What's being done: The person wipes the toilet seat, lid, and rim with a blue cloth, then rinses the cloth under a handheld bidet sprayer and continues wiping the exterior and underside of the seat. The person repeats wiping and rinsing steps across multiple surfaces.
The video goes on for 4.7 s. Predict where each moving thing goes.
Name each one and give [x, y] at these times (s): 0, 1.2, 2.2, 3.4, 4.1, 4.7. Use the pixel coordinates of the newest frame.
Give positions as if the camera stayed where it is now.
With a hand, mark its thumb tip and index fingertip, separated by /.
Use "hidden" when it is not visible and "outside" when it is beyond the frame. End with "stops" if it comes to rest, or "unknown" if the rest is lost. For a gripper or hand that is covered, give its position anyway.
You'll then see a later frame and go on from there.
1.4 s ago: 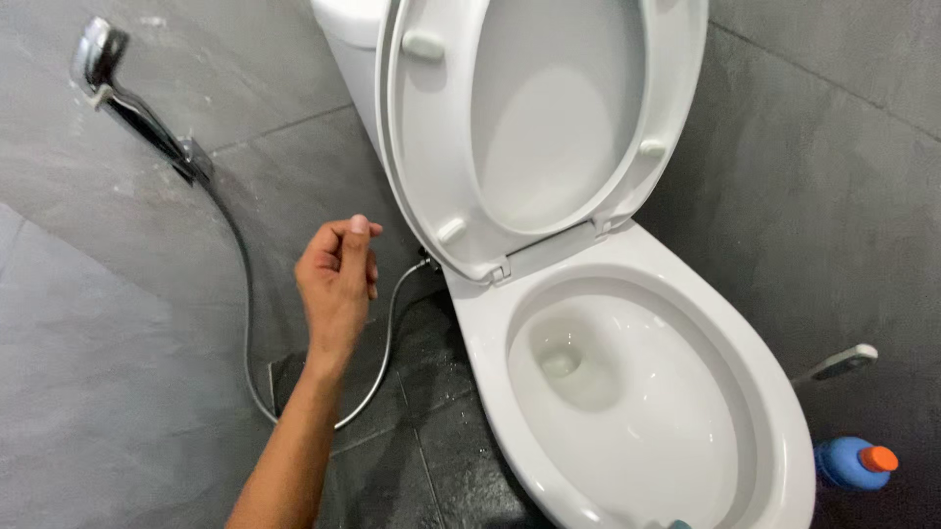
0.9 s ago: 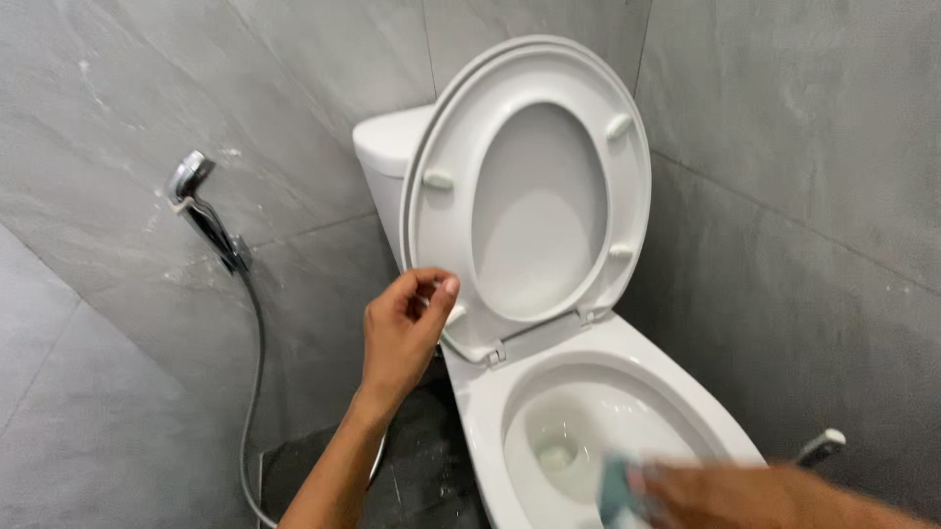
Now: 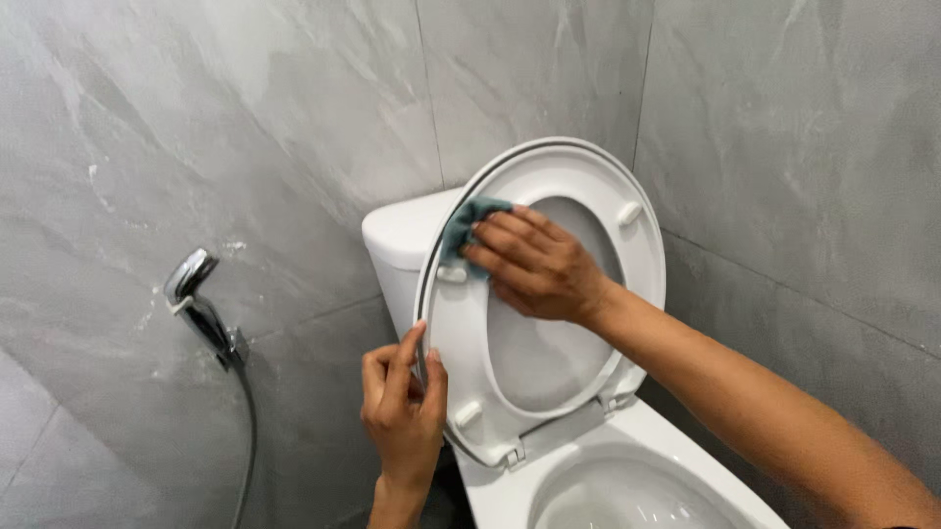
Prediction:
blue cloth: [469, 231] [540, 189] [493, 203] [456, 294] [472, 294] [468, 372]
left hand: [437, 354]/[422, 324] [438, 364]/[426, 331] [437, 368]/[419, 332] [437, 367]/[420, 330] [437, 372]/[421, 331] [420, 369]/[422, 333]
right hand: [490, 260]/[468, 243] [550, 226]/[542, 200] [506, 251]/[481, 222] [464, 338]/[439, 318] [490, 337]/[463, 317] [473, 416]/[457, 406]

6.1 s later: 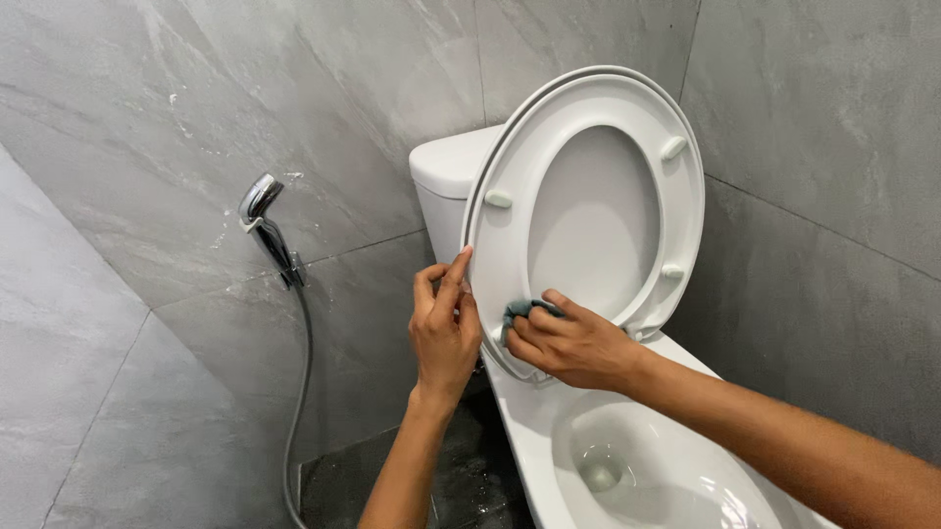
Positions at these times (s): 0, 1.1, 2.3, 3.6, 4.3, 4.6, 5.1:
blue cloth: [523, 314] [550, 339] [529, 339] [579, 357] [625, 333] [646, 320] [621, 342]
left hand: [463, 291]/[467, 251] [462, 292]/[467, 251] [461, 297]/[465, 255] [460, 301]/[466, 263] [468, 303]/[471, 263] [462, 303]/[470, 264] [476, 308]/[467, 268]
right hand: [529, 341]/[515, 332] [552, 371]/[533, 358] [539, 347]/[531, 341] [592, 380]/[581, 368] [635, 345]/[628, 340] [646, 326]/[659, 306] [628, 335]/[651, 306]

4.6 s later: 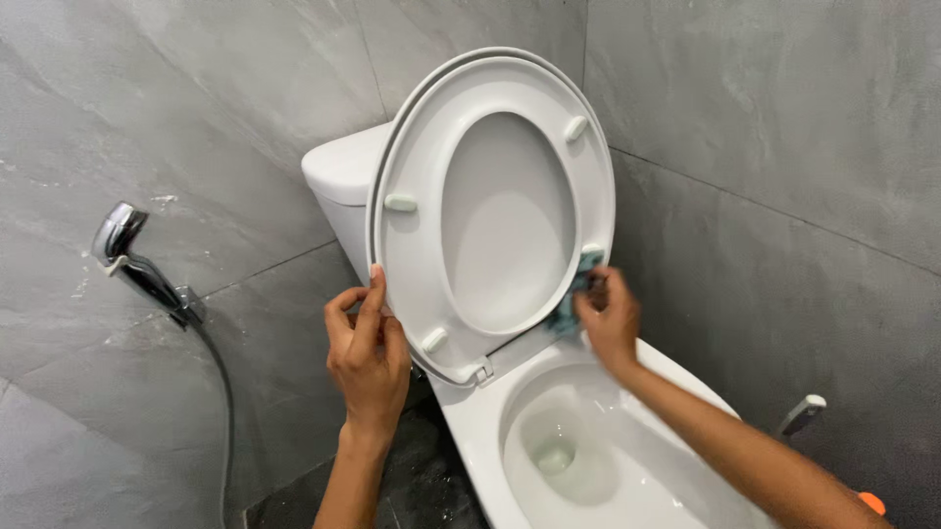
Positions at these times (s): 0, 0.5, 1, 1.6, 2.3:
blue cloth: [575, 294] [555, 320] [575, 298] [528, 350] [586, 221]
left hand: [381, 313]/[381, 272] [396, 316]/[377, 276] [481, 338]/[480, 310] [518, 338]/[518, 314] [547, 363]/[542, 328]
right hand: [576, 300]/[585, 278] [560, 312]/[577, 279] [583, 304]/[591, 267] [539, 347]/[548, 326] [600, 230]/[588, 202]

